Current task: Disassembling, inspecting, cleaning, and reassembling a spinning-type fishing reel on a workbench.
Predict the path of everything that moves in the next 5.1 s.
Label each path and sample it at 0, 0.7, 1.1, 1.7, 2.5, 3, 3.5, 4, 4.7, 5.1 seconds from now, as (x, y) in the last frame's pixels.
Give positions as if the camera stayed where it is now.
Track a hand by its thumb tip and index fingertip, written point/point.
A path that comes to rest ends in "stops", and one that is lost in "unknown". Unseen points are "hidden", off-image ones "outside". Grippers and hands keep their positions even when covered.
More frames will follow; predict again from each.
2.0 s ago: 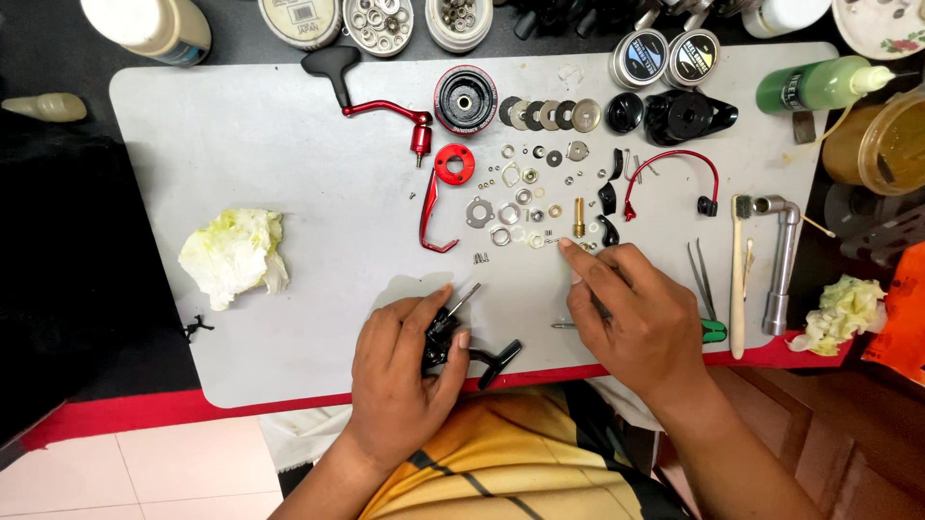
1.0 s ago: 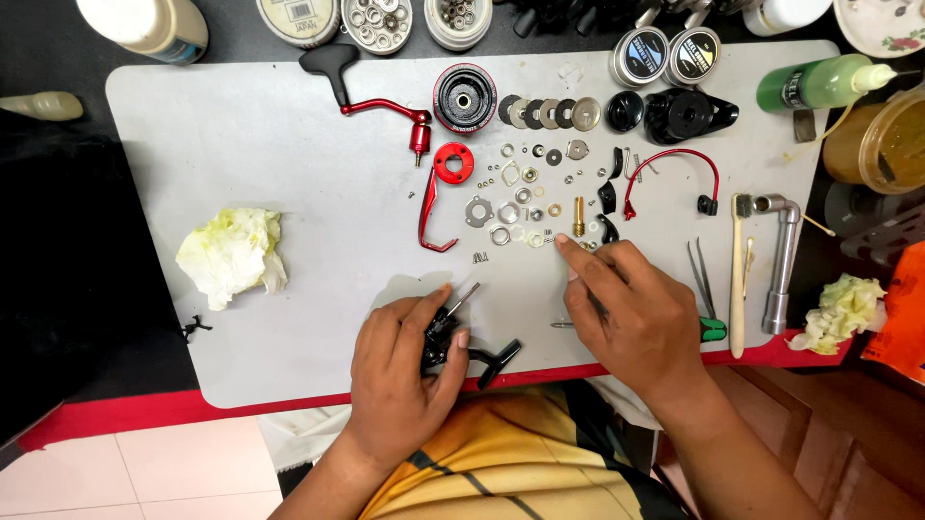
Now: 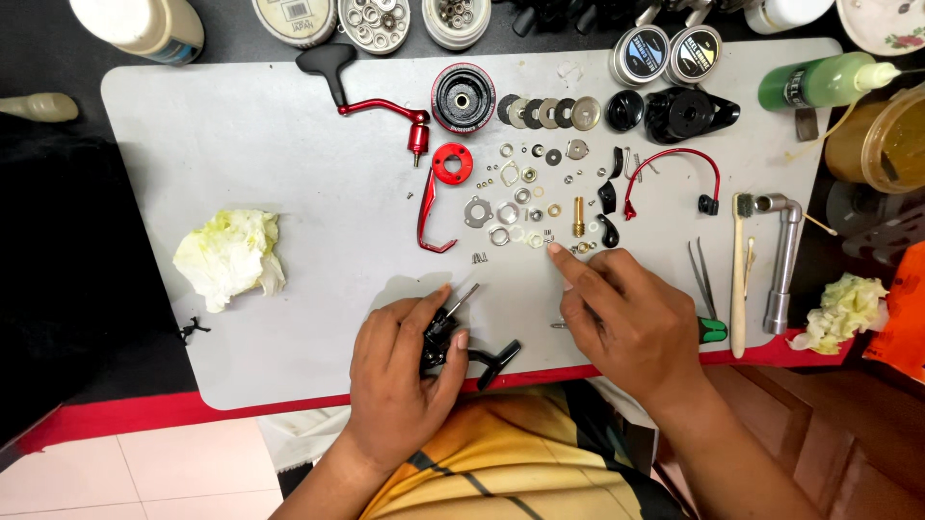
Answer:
black fishing reel body: (439, 337) (439, 337) (438, 338) (492, 389) (565, 440) (565, 449) (548, 437) (498, 402) (464, 376) (465, 379)
green and black screwdriver: (704, 329) (704, 329) (704, 329) (704, 329) (704, 329) (704, 329) (704, 329) (653, 347) (578, 428) (575, 427)
left hand: (459, 334)/(443, 289) (459, 334)/(443, 290) (459, 334)/(443, 290) (530, 406)/(499, 340) (547, 455)/(540, 395) (542, 439)/(572, 404) (520, 428)/(556, 384) (501, 429)/(485, 386) (492, 380)/(478, 347) (494, 383)/(480, 350)
right hand: (589, 275)/(554, 249) (587, 275)/(556, 252) (600, 283)/(574, 262) (553, 452)/(542, 366) (647, 449)/(653, 407) (644, 428)/(652, 389) (616, 413)/(634, 368) (667, 376)/(666, 346) (585, 457)/(581, 421) (581, 456)/(579, 423)

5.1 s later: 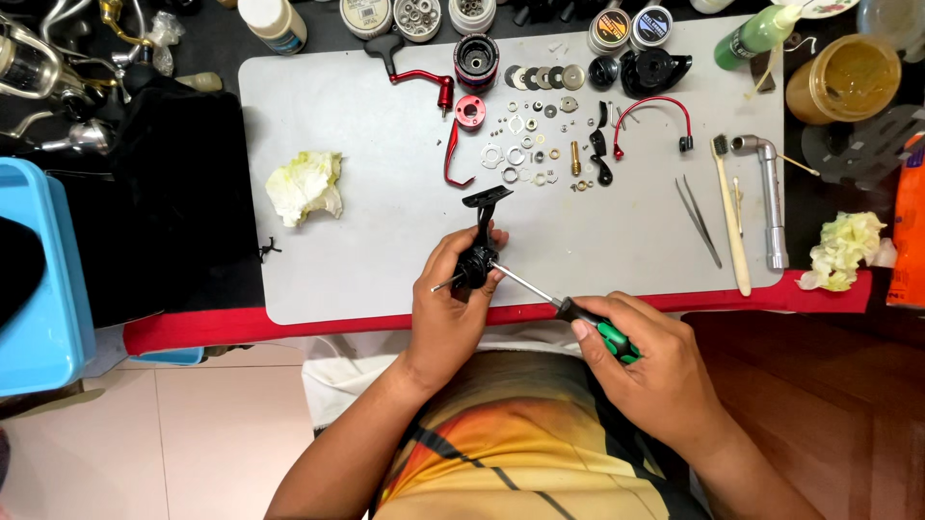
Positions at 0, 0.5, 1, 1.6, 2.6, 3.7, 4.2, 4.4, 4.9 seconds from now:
black fishing reel body: (476, 260) (478, 260) (478, 260) (489, 266) (482, 259) (484, 258) (487, 258) (455, 245) (444, 234)
green and black screwdriver: (574, 312) (575, 311) (575, 311) (581, 326) (583, 296) (559, 262) (551, 250) (561, 236) (550, 238)
tiny metal screw: hidden hidden hidden hidden hidden (508, 264) (509, 268) (508, 255) (507, 224)
left hand: (500, 265)/(488, 234) (501, 266)/(490, 236) (500, 265)/(489, 235) (503, 271)/(496, 236) (504, 263)/(492, 228) (508, 264)/(486, 224) (503, 265)/(488, 220) (477, 255)/(443, 212) (453, 245)/(420, 194)
right hand: (578, 328)/(576, 304) (581, 328)/(579, 302) (579, 328)/(578, 302) (585, 309)/(557, 353) (568, 314)/(593, 288) (520, 270)/(520, 262) (513, 264)/(517, 259) (540, 231)/(542, 231) (526, 235)/(527, 230)

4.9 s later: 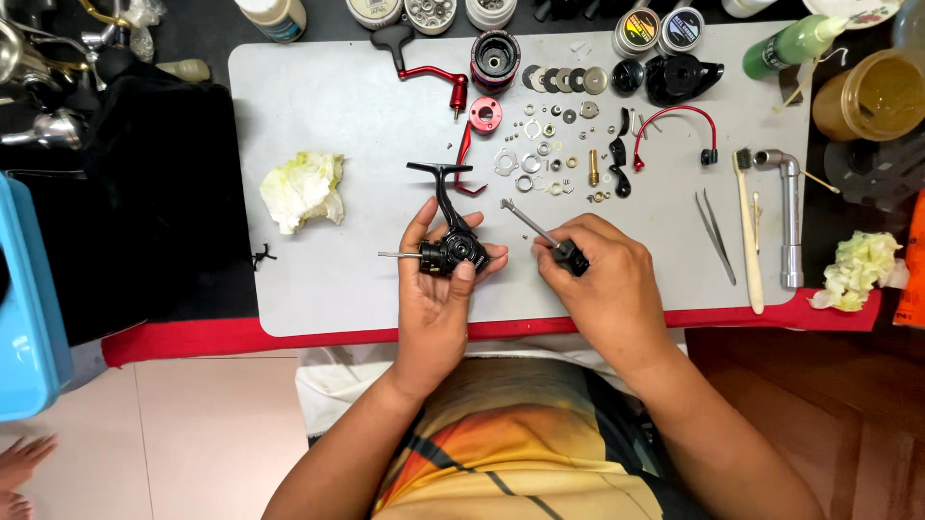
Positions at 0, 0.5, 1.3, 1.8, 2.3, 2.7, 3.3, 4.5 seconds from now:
black fishing reel body: (457, 248) (482, 261) (495, 278) (495, 277) (494, 275) (489, 271) stops
green and black screwdriver: (565, 253) (609, 325) (604, 331) (605, 322) (605, 309) (609, 296) (607, 300) (649, 256)
left hand: (467, 262)/(430, 204) (505, 281)/(490, 243) (505, 293)/(502, 255) (494, 296)/(501, 254) (495, 293)/(500, 251) (510, 287)/(492, 247) (510, 286)/(495, 246) (512, 294)/(497, 246)
right hand: (540, 250)/(542, 243) (609, 348)/(608, 310) (612, 336)/(607, 342) (613, 336)/(616, 323) (584, 335)/(627, 306) (600, 324)/(629, 276) (666, 302)/(628, 287) (640, 266)/(657, 235)

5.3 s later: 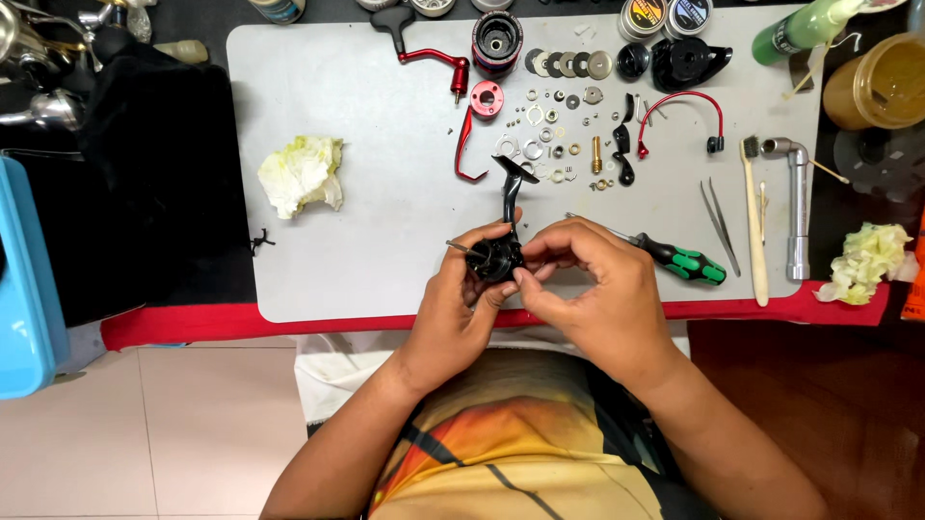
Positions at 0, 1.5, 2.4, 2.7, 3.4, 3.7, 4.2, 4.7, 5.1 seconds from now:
black fishing reel body: (496, 256) (464, 277) (436, 266) stops
round black side cap: (517, 259) (550, 257) stops
tiny metal screw: hidden hidden hidden hidden hidden (571, 274) (610, 267) (597, 269) (579, 273)
left hand: (513, 281)/(504, 227) (473, 304)/(453, 261) (437, 291)/(371, 231) (479, 343)/(473, 330) (536, 265)/(547, 257) (542, 266)/(547, 256) (564, 282)/(570, 261) (596, 281)/(605, 276) (569, 271)/(575, 270)
right hand: (518, 270)/(528, 257) (555, 261)/(563, 257) (558, 275)/(567, 273) (563, 273)/(565, 272) (559, 267)/(567, 267) (567, 278)/(576, 277) (610, 267)/(624, 263) (597, 277)/(608, 263) (734, 244)/(741, 235)

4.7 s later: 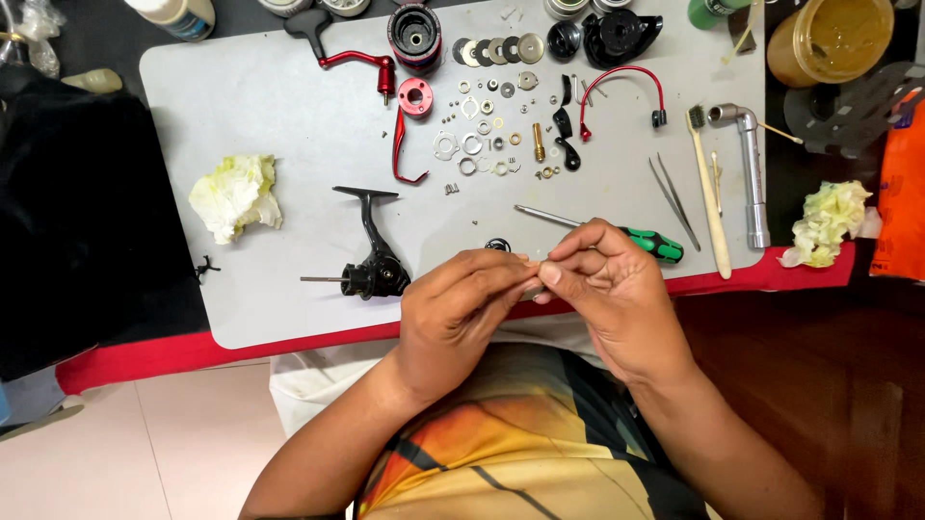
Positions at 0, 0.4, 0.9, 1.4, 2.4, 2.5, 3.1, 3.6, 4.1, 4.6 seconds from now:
cream toothbrush: (710, 194) (710, 194) (726, 196) (571, 290) (587, 294) (567, 292) (571, 294) (584, 298) stops
tiny metal screw: (538, 264) (519, 270) (500, 264) (496, 261) (503, 268) (499, 266) (503, 269) (509, 276) stops
left hand: (533, 278)/(538, 273) (512, 269)/(517, 267) (494, 263)/(507, 268) (487, 259)/(494, 256) (485, 266)/(494, 268) (489, 268)/(493, 267) (491, 269)/(495, 269) (487, 270)/(498, 274) (491, 269)/(499, 275) (499, 272)/(507, 277)
right hand: (543, 271)/(554, 255) (677, 224)/(682, 214) (731, 243)/(738, 212) (603, 309)/(598, 287) (627, 311)/(618, 295) (602, 304)/(592, 293) (610, 311)/(599, 296) (629, 312)/(615, 299) (620, 311)/(607, 300) (618, 310)/(601, 295)

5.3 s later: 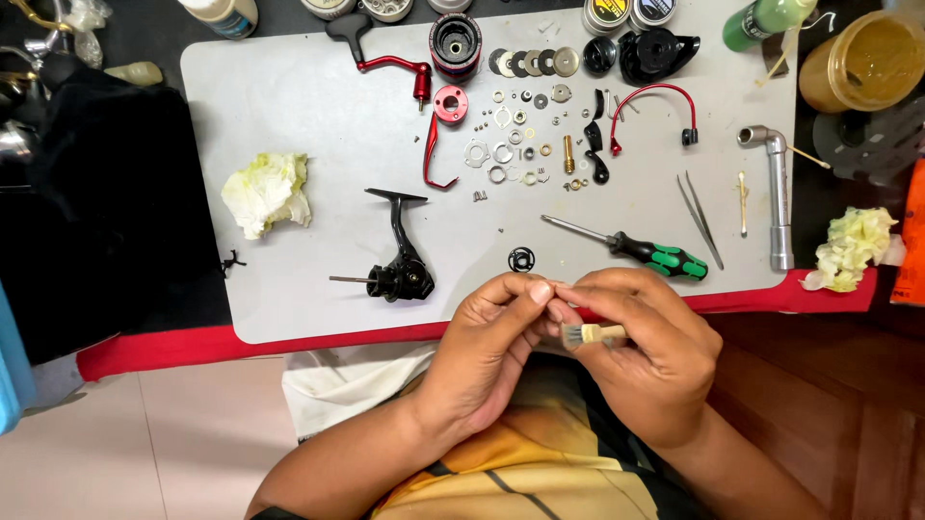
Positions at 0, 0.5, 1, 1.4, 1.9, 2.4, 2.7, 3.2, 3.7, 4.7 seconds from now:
cream toothbrush: (610, 332) (636, 297) (572, 232) (521, 206) (523, 206) (516, 224) (517, 229) (604, 332) (608, 361) (603, 302)
tiny metal screw: (500, 230) (500, 230) (500, 230) (500, 230) (500, 230) (497, 234) (509, 254) (534, 296) (528, 306) (528, 300)
tiny metal screw: (554, 287) (562, 284) (529, 232) (514, 214) (496, 194) stops
left hand: (542, 290)/(551, 303) (544, 297)/(557, 302) (495, 314)/(524, 308) (477, 310)/(506, 312) (473, 307)/(504, 309) (474, 311)/(503, 310) (483, 313)/(502, 317) (527, 306)/(534, 302) (520, 313)/(521, 303) (519, 300)/(520, 297)
right hand: (555, 306)/(569, 286) (569, 292)/(578, 289) (533, 234)/(530, 221) (508, 204)/(493, 193) (508, 207)/(492, 185) (505, 230)/(506, 223) (511, 242)/(516, 231) (535, 304)/(542, 295) (542, 324)/(539, 304) (612, 296)/(597, 293)

